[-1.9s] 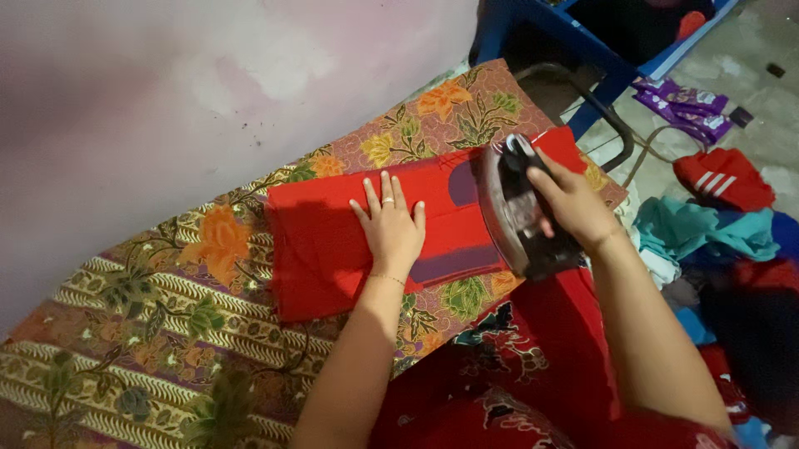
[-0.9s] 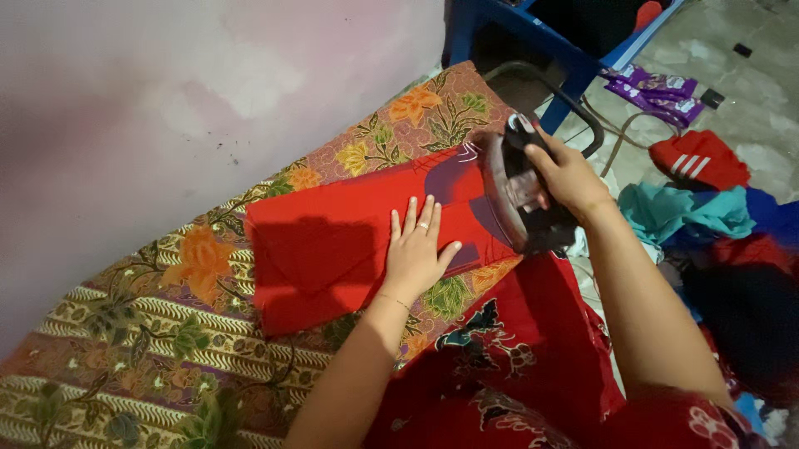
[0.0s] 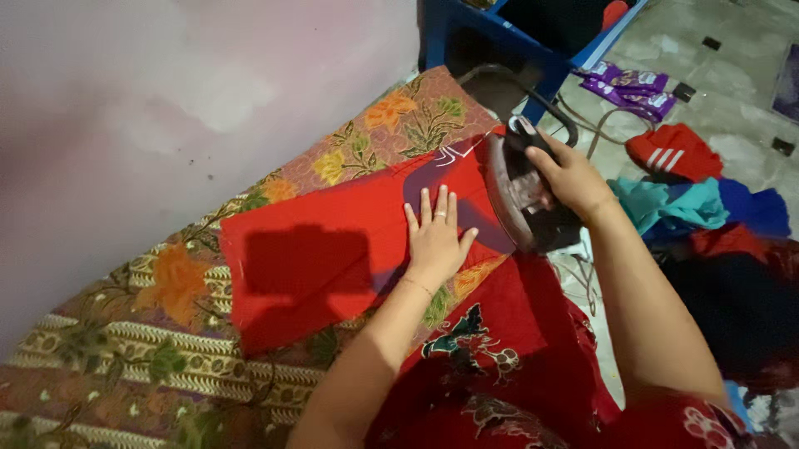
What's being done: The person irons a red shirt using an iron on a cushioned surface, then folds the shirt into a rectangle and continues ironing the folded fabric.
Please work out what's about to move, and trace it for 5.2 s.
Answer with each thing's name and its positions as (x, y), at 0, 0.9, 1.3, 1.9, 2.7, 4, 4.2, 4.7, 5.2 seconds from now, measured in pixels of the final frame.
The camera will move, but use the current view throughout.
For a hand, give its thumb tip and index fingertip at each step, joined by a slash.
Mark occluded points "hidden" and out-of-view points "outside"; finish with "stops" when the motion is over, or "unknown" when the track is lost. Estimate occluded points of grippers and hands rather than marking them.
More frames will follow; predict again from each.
red Spider-Man shirt: (377, 244) (378, 242) (378, 241) (382, 233) (379, 229) (341, 251) (338, 253) stops
black and silver clothes iron: (531, 190) (551, 204) (539, 184) (643, 255) (654, 269) (612, 269) (549, 253) (445, 233) (410, 184)
left hand: (475, 230)/(449, 190) (472, 238)/(448, 197) (467, 238)/(446, 198) (523, 170)/(493, 159) (512, 153)/(494, 149) (381, 219)/(331, 192) (384, 197)/(348, 171) (381, 217)/(357, 194) (366, 208)/(347, 187)
right hand: (531, 154)/(532, 131) (556, 174)/(557, 148) (545, 148)/(542, 129) (666, 237)/(678, 205) (686, 255)/(693, 223) (646, 245)/(643, 202) (561, 243)/(565, 185) (439, 218)/(442, 180) (396, 158)/(407, 120)

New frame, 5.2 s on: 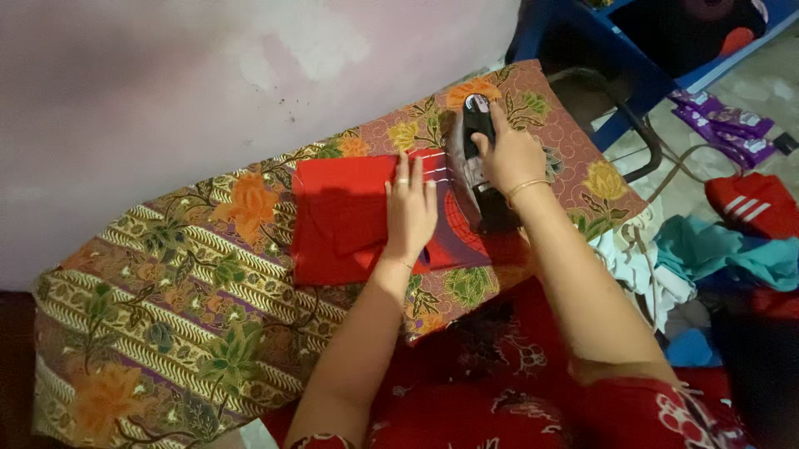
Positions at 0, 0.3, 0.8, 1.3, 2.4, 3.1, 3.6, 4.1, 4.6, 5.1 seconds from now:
black and silver clothes iron: (481, 165) (491, 224) (458, 178) (470, 240) (481, 230) (487, 224) (494, 171) (519, 226) (512, 176) (520, 227)
left hand: (432, 178)/(418, 155) (396, 164)/(393, 147) (391, 168)/(395, 160) (389, 169)/(393, 162) (395, 170)/(400, 163) (392, 169)/(398, 163) (403, 172)/(404, 165) (403, 172)/(405, 165) (409, 174)/(409, 166) (411, 175)/(410, 167)
right hand: (474, 136)/(494, 101) (494, 208)/(509, 163) (452, 150)/(468, 109) (472, 226)/(487, 178) (481, 214)/(497, 177) (485, 210)/(499, 170) (493, 148)/(509, 118) (522, 211)/(542, 179) (517, 151)/(535, 126) (520, 209)/(540, 175)

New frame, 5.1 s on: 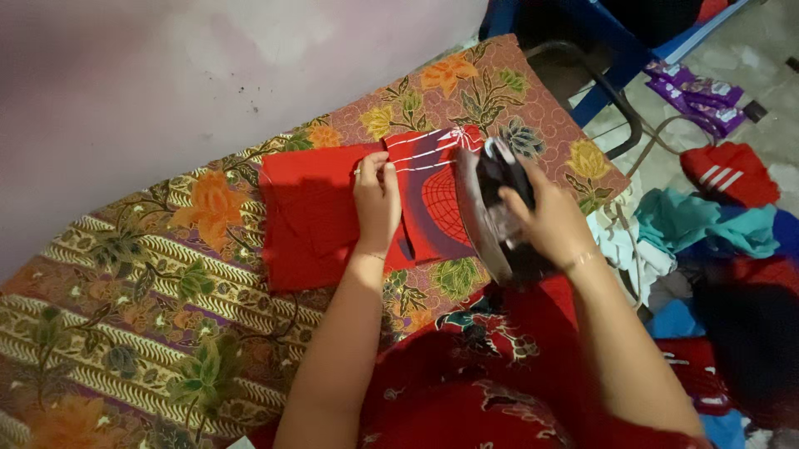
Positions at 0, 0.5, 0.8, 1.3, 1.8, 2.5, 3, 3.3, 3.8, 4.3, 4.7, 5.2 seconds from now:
black and silver clothes iron: (503, 215) (477, 163) (484, 190) (480, 189) (480, 202) (472, 169) (478, 222) (458, 183) (470, 231) (440, 177) (468, 241) (434, 157)
left hand: (388, 166)/(386, 158) (389, 167)/(386, 157) (382, 166)/(379, 157) (381, 175)/(372, 157) (385, 172)/(372, 158) (382, 179)/(376, 159) (381, 179)/(369, 161) (381, 181)/(367, 162) (378, 179)/(365, 161) (377, 180)/(365, 161) (368, 175)/(364, 160) (365, 165)/(366, 165)
right hand: (502, 196)/(520, 160) (478, 134)/(494, 110) (481, 167)/(498, 131) (474, 166)/(488, 133) (475, 182)/(492, 143) (467, 143)/(487, 111) (475, 206)/(492, 164) (451, 161)/(468, 122) (467, 216)/(482, 170) (435, 156)/(450, 114) (466, 229)/(479, 182) (431, 120)/(436, 97)

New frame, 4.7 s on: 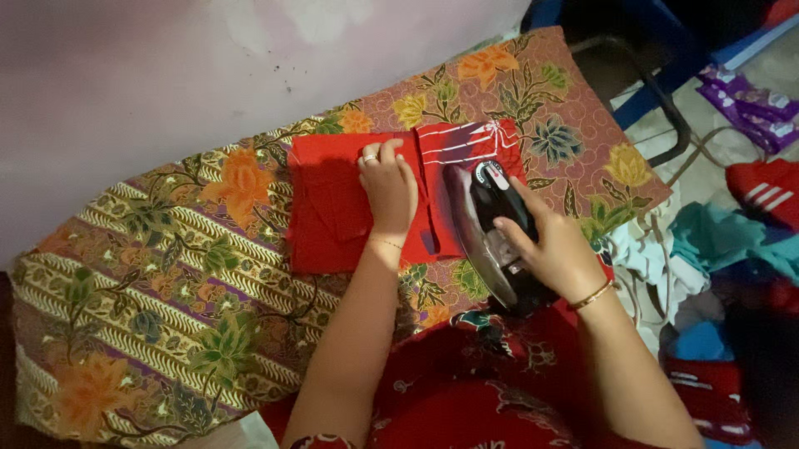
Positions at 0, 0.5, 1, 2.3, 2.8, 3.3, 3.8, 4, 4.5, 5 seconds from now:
black and silver clothes iron: (497, 234) (470, 146) (497, 233) (518, 172) (520, 197) (518, 170) (520, 193) (519, 233) (492, 138) (495, 229)
left hand: (401, 158)/(398, 143) (399, 148)/(400, 149) (403, 151)/(403, 150) (407, 154)/(406, 154) (409, 156)/(406, 155) (409, 154)/(407, 153) (409, 155)/(407, 155) stops
right hand: (497, 222)/(515, 175) (472, 107)/(478, 84) (506, 217)/(509, 178) (524, 134)/(522, 114) (526, 164)/(530, 135) (524, 131)/(556, 91) (529, 164)/(550, 125) (533, 208)/(553, 164) (494, 101)/(513, 65) (502, 208)/(519, 164)

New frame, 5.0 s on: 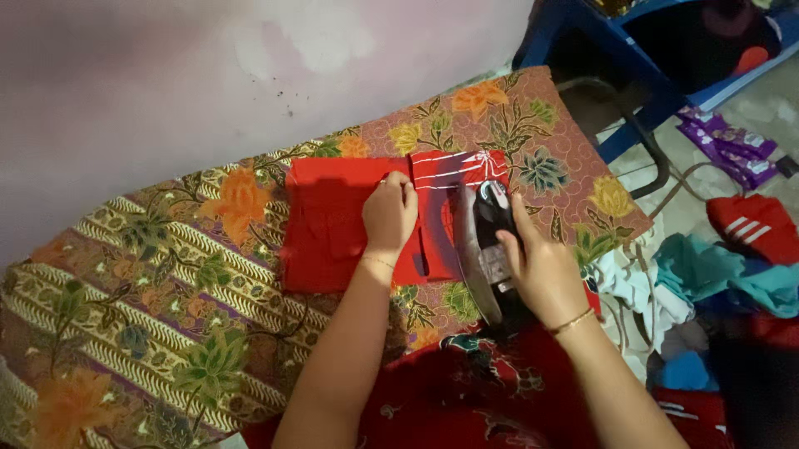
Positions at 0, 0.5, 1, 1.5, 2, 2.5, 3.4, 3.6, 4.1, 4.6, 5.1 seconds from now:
red Spider-Man shirt: (397, 221) (397, 221) (397, 221) (397, 221) (397, 221) (397, 221) (397, 221) (397, 221) (397, 221) (391, 211) (412, 208)
black and silver clothes iron: (493, 256) (461, 176) (478, 251) (466, 196) (477, 244) (468, 196) (514, 227) (521, 181) (567, 266) (657, 276) (688, 281)
left hand: (409, 184)/(406, 185) (409, 186)/(406, 185) (409, 185)/(405, 185) (408, 185)/(405, 185) (405, 185)/(402, 184) (409, 187)/(405, 187) (410, 187)/(404, 183) (406, 184)/(401, 178) (492, 195)/(469, 166) (498, 186)/(487, 181) (519, 171)/(498, 156)
right hand: (500, 236)/(516, 194) (463, 140)/(478, 106) (486, 235)/(503, 192) (472, 169)/(486, 136) (484, 221)/(493, 189) (469, 162)/(475, 137) (520, 208)/(534, 178) (530, 149)/(544, 137) (575, 242)/(589, 215) (683, 261)/(689, 232) (719, 265)/(725, 240)

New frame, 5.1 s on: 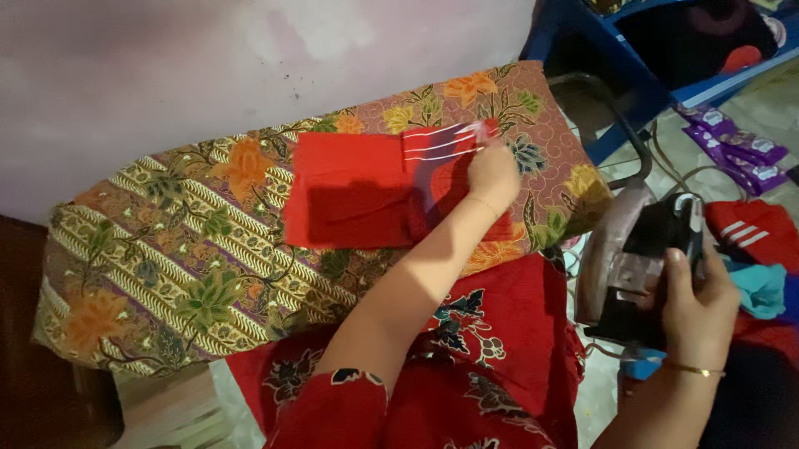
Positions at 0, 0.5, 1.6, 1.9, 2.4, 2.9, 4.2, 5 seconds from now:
red Spider-Man shirt: (397, 187) (420, 188) (383, 192) (377, 192) (377, 192) (377, 192) (500, 125) (476, 174)
black and silver clothes iron: (640, 268) (638, 276) (547, 257) (485, 231) (422, 199) (423, 184) (624, 256) (526, 198)
left hand: (502, 157)/(484, 142) (506, 145)/(492, 153) (346, 182)/(338, 170) (356, 163)/(335, 152) (375, 164)/(360, 141) (373, 160)/(356, 136) (474, 118)/(485, 105) (467, 167)/(450, 136)
right hand: (669, 253)/(681, 229) (671, 261)/(690, 242) (569, 240)/(581, 213) (504, 211)/(514, 184) (424, 174)/(443, 142) (427, 151)/(444, 116) (657, 241)/(682, 207) (520, 175)/(542, 130)

